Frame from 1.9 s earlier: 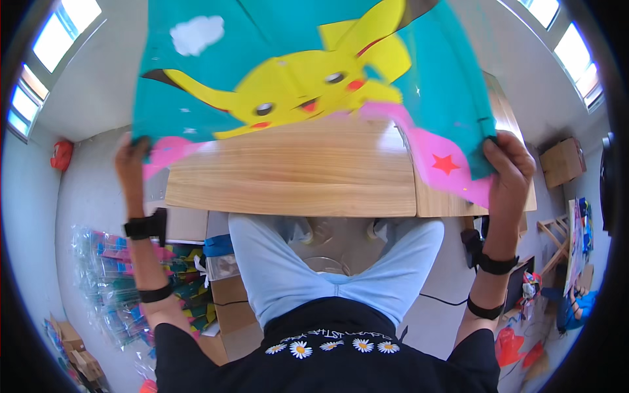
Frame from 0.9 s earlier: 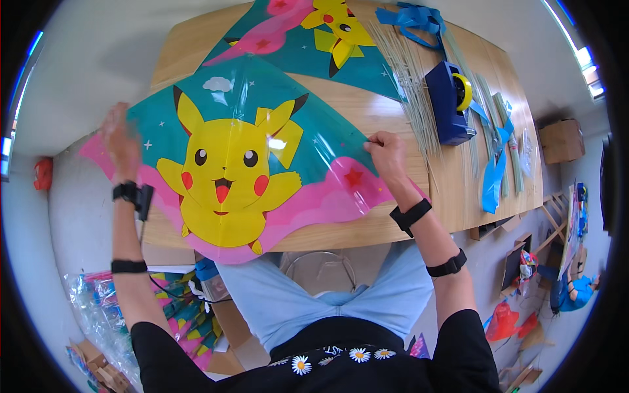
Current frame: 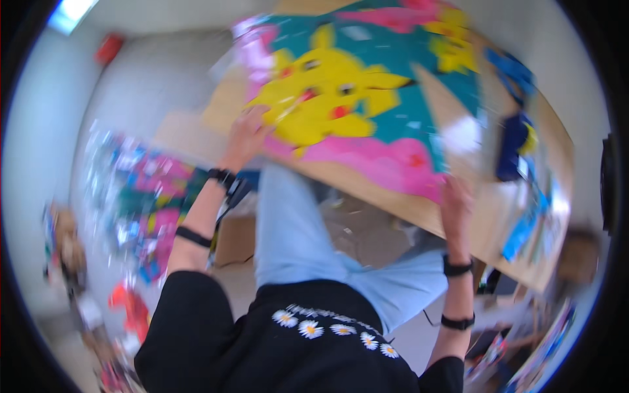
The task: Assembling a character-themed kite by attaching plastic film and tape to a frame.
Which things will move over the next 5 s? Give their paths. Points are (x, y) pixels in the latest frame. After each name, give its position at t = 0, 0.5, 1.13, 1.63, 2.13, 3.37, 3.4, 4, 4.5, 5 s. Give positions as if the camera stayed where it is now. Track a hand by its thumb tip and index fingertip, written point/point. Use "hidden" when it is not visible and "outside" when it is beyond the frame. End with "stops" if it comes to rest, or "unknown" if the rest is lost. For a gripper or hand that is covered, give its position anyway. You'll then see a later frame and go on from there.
blue plastic ribbon strip: hidden (243, 186) (259, 178) (249, 184) (258, 182) (253, 194) (256, 195) (327, 227) (400, 227) (406, 217)
left hand: (271, 126)/(269, 108) (230, 190)/(230, 186) (251, 170)/(254, 169) (258, 190)/(258, 188) (256, 190)/(257, 188) (213, 195)/(213, 193) (213, 193)/(213, 191) (308, 218)/(305, 213) (393, 233)/(400, 201) (409, 226)/(403, 202)
right hand: (444, 186)/(444, 179) (349, 201)/(358, 205) (329, 205)/(337, 208) (329, 209)/(337, 212) (325, 207)/(333, 209) (315, 198)/(318, 200) (323, 203)/(325, 204) (347, 241)/(345, 236) (405, 244)/(402, 247) (406, 236)/(403, 239)

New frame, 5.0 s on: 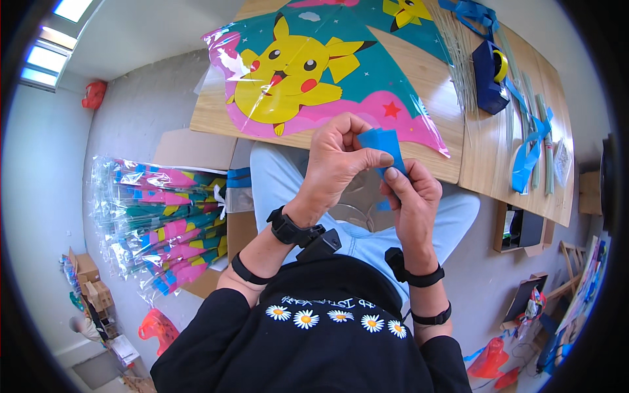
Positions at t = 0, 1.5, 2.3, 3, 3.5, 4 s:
blue plastic ribbon strip: (383, 149) (372, 106) (341, 92) (346, 66) (459, 154) (469, 135)
blue plastic ribbon strip: hidden hidden hidden hidden (305, 64) (313, 43)
blue plastic ribbon strip: hidden (440, 204) outside (447, 24) stops
left hand: (387, 155)/(374, 134) (278, 59)/(276, 53) (232, 83)/(230, 81) (340, 60)/(337, 57) (203, 28)/(205, 24) (337, 37)/(337, 28)
right hand: (390, 170)/(389, 175) (475, 182)/(474, 187) outside (346, 74)/(344, 67) (519, 191)/(518, 193) (482, 180)/(476, 179)

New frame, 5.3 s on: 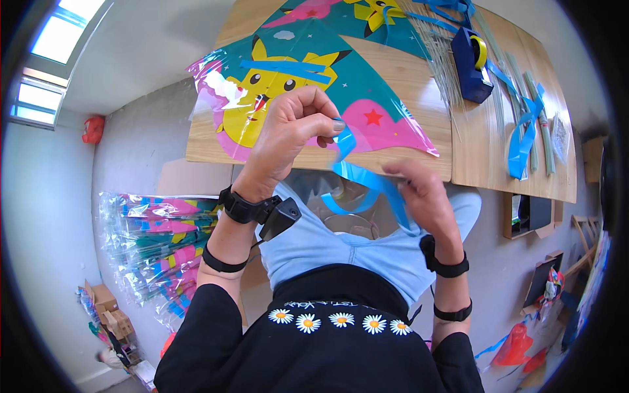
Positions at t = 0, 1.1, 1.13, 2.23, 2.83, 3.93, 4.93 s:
Pikachu kite: (270, 90) (270, 90) (270, 90) (269, 78) stops
blue plastic ribbon strip: (362, 177) (342, 163) (339, 163) (398, 169) (386, 173) (393, 178) (398, 180)
left hand: (339, 124)/(334, 121) (337, 153)/(336, 147) (333, 151)/(332, 145) (335, 156)/(336, 124) (360, 181)/(369, 167) (387, 185)/(393, 165) (392, 182)/(396, 160)
right hand: (399, 194)/(390, 176) (342, 183)/(341, 167) (340, 184)/(337, 173) (398, 176)/(392, 182) (385, 175)/(379, 183) (391, 182)/(387, 189) (395, 182)/(390, 190)

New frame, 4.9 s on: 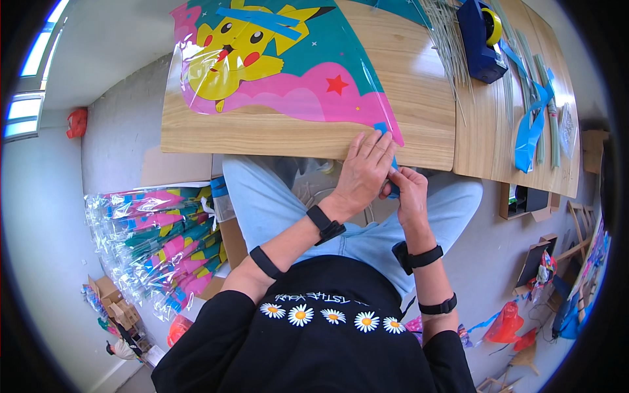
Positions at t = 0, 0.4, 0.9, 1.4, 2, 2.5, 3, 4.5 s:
blue plastic ribbon strip: (393, 165) (396, 164) (380, 128) stops
right hand: (389, 167)/(384, 176) (396, 172)/(394, 176) (397, 140)/(389, 121) (398, 144)/(388, 124) (399, 139)/(388, 126) (398, 135)/(389, 125) (508, 60)/(506, 61) (491, 75)/(490, 78)

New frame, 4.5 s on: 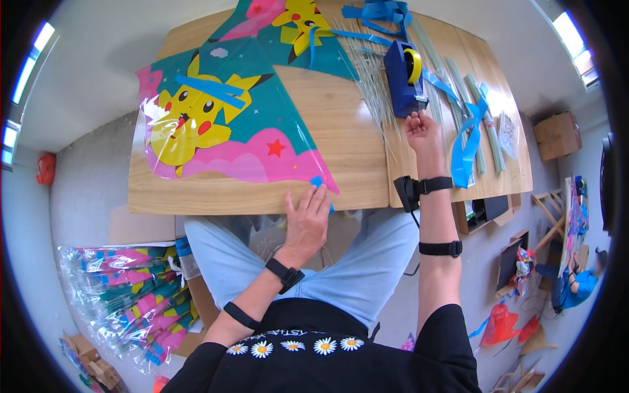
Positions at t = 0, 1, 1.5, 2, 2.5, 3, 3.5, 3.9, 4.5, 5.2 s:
Pikachu kite: (195, 113) (195, 113) (195, 113) (195, 113) (195, 113) (195, 113) (194, 115) (195, 112) (197, 111) (232, 120)
blue plastic ribbon strip: (317, 183) (323, 185) (321, 183) (319, 182) (319, 181) (321, 181) (324, 179) (326, 177) (336, 192) (361, 167)
piece of clear tape: (419, 110) (314, 173) (313, 174) (312, 175) (313, 175) (318, 174) (322, 175) hidden hidden hidden
left hand: (323, 218)/(328, 193) (330, 215)/(331, 195) (331, 213)/(331, 195) (332, 213)/(332, 195) (335, 211)/(335, 198) (335, 214)/(335, 198) (335, 214)/(336, 198) (341, 211)/(340, 195) (243, 178)/(235, 160) (272, 186)/(254, 170)
right hand: (420, 110)/(419, 113) (322, 165)/(321, 166) (323, 169)/(321, 170) (322, 170)/(320, 170) (322, 168)/(320, 169) (308, 145)/(307, 142) (324, 170)/(334, 166) (323, 165)/(335, 158) (323, 162)/(334, 153) (370, 86)/(373, 87)

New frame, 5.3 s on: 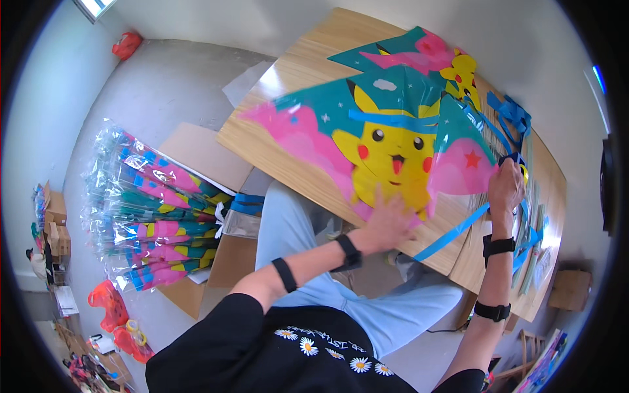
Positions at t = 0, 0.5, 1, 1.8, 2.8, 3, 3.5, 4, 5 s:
Pikachu kite: (397, 147) (432, 167) (418, 161) (417, 157) (406, 163) (412, 161) (430, 145) (432, 145) (405, 139)
Pikachu printed film sheet: (432, 64) (432, 64) (432, 64) (432, 64) (432, 64) (432, 64) (446, 75) stops
blue plastic ribbon strip: (452, 234) (448, 235) (437, 240) (440, 246) (411, 258) (398, 258) (384, 247) (422, 251) (421, 227)
blue plastic ribbon strip: (395, 121) (428, 137) (402, 145) (348, 160) (375, 149) (376, 158) (388, 163) (434, 123) (310, 181)
left hand: (412, 233)/(410, 208) (410, 163)/(410, 153) (366, 155)/(365, 150) (294, 167)/(297, 152) (433, 163)/(423, 142) (436, 160)/(430, 139) (420, 137)/(422, 127) (431, 119)/(435, 111) (306, 193)/(306, 184)
right hand: (502, 171)/(504, 171) (515, 183)/(516, 181) (477, 187)/(480, 188) (494, 180)/(493, 175) (410, 217)/(434, 191) (405, 220)/(424, 192) (461, 144)/(463, 134) (500, 134)/(499, 140) (334, 203)/(335, 200)

